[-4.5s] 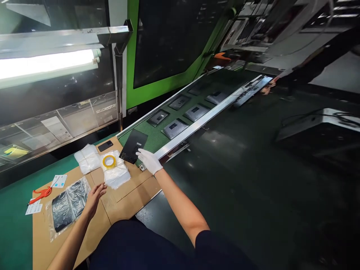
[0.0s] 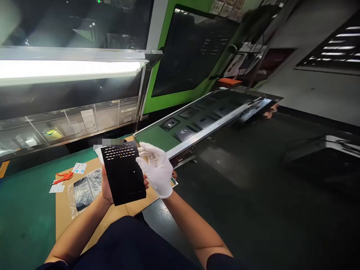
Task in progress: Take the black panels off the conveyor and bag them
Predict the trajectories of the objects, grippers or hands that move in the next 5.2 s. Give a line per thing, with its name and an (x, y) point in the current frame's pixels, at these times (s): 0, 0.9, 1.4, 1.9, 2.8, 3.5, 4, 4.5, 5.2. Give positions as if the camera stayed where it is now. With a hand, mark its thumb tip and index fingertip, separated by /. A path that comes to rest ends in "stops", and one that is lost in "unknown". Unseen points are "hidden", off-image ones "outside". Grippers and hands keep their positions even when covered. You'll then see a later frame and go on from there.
black perforated panel: (125, 173) (126, 175) (124, 174) (125, 175) (127, 185) (127, 183) (128, 183) (129, 184) (130, 184)
left hand: (106, 163)/(139, 168) (106, 166)/(133, 166) (106, 165)/(136, 166) (107, 165)/(135, 167) (113, 168)/(143, 181) (112, 168)/(143, 177) (112, 168)/(143, 176) (112, 171)/(146, 178) (112, 171)/(146, 178)
right hand: (137, 159)/(144, 148) (136, 159)/(143, 149) (138, 158)/(143, 152) (134, 160)/(141, 151) (139, 165)/(137, 154) (138, 164)/(137, 150) (137, 156)/(136, 149) (140, 153)/(140, 152) (142, 156)/(142, 153)

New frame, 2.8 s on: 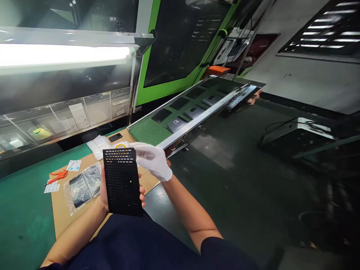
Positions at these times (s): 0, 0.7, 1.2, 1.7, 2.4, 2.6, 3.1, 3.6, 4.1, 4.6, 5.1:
black perforated panel: (122, 181) (123, 180) (123, 179) (125, 180) (126, 179) (127, 178) (125, 164) (150, 176) (148, 178) (145, 170) (148, 179)
left hand: (107, 165)/(139, 176) (106, 165)/(139, 171) (107, 164)/(138, 170) (107, 167)/(141, 172) (107, 168)/(141, 172) (108, 169)/(142, 173) (113, 161)/(131, 159) (129, 165)/(130, 163) (128, 162)/(129, 164) (131, 169)/(132, 161) (131, 167)/(129, 171)
right hand: (134, 160)/(131, 148) (133, 159)/(131, 144) (132, 151)/(129, 143) (134, 148)/(134, 146) (136, 151)/(136, 147) (137, 141)/(138, 141) (135, 158)/(134, 165) (154, 167)/(159, 177) (150, 172)/(156, 177) (147, 166)/(149, 171) (152, 172)/(153, 178)

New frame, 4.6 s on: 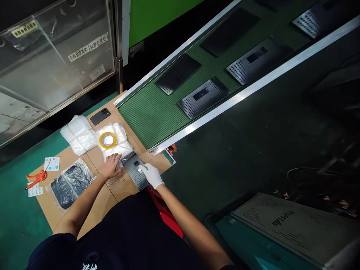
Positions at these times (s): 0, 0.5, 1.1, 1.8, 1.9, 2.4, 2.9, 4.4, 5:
black perforated panel: (137, 172) (141, 181) (135, 175) (136, 175) (136, 174) (135, 167) (134, 169) (105, 145) (90, 227)
clear plastic bag: hidden hidden (119, 157) (119, 156) (119, 156) (119, 156) (120, 158) (111, 157) (93, 242)
left hand: (120, 167)/(121, 156) (121, 162)/(119, 165) (121, 160)/(121, 162) (120, 159)/(120, 157) (119, 161)/(119, 159) (114, 166)/(115, 166) (112, 173)/(119, 158) (101, 154)/(103, 154) (72, 254)/(91, 226)
right hand: (140, 166)/(142, 172) (147, 172)/(148, 178) (138, 166)/(141, 170) (136, 165)/(139, 167) (136, 164)/(139, 166) (140, 157)/(141, 162) (138, 159)/(140, 164) (143, 176)/(141, 174) (102, 244)/(105, 218)

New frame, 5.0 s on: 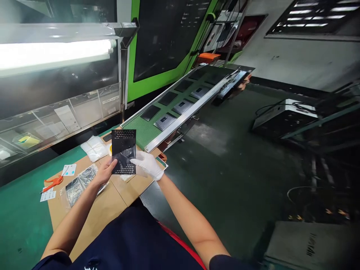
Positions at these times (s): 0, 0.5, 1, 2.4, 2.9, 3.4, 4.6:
black perforated panel: (124, 151) (116, 152) (113, 170) (119, 192) (104, 184) (96, 185) (85, 189)
clear plastic bag: (124, 163) (118, 162) (113, 170) (122, 193) (104, 185) (96, 186) (87, 189)
left hand: (117, 159)/(122, 158) (102, 158)/(110, 154) (94, 158)/(104, 154) (94, 168)/(94, 174) (74, 193)/(77, 189) (67, 204)/(70, 200) (111, 181)/(113, 179)
right hand: (130, 160)/(130, 153) (126, 155)/(129, 153) (118, 156)/(121, 156) unknown

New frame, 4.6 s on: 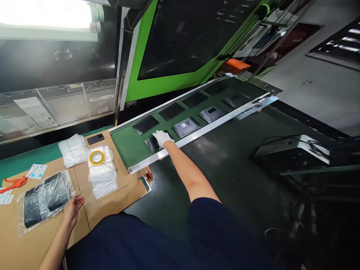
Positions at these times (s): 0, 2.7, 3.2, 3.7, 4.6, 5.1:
black perforated panel: (157, 142) (114, 203) (116, 197) (114, 197) stops
left hand: (76, 196)/(79, 196) (104, 186)/(101, 186) (100, 186)/(100, 188) (99, 184)/(100, 185) (96, 188)/(103, 181) (95, 188)/(103, 180)
right hand: (152, 141)/(153, 136) (115, 192)/(116, 198) (118, 188)/(118, 194) unknown

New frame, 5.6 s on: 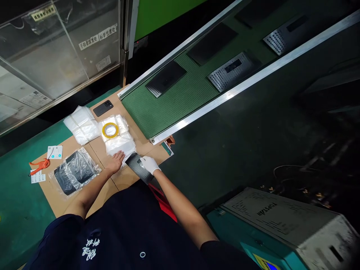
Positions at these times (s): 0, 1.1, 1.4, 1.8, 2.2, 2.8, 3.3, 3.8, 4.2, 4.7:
black perforated panel: (140, 168) (140, 166) (142, 166) (141, 168) (140, 166) (138, 167) (134, 161) (130, 144) (101, 135) (76, 163)
clear plastic bag: (122, 150) (122, 149) (122, 149) (122, 150) (122, 151) (122, 151) (123, 154) (125, 152) (113, 154) (86, 187)
left hand: (121, 161)/(126, 156) (122, 162)/(126, 157) (126, 161)/(127, 157) (124, 155)/(125, 155) (121, 159)/(124, 157) (119, 168)/(126, 156) (119, 157)/(127, 152) (115, 144)/(121, 140) (101, 155)/(110, 148) (58, 182)/(79, 167)
right hand: (140, 159)/(140, 163) (141, 157)/(141, 161) (141, 158)/(141, 162) (142, 158)/(142, 162) (142, 156)/(142, 162) (139, 156)/(139, 160) (134, 152)/(133, 156) (146, 148)/(143, 148) (129, 159)/(136, 134) (93, 190)/(99, 176)

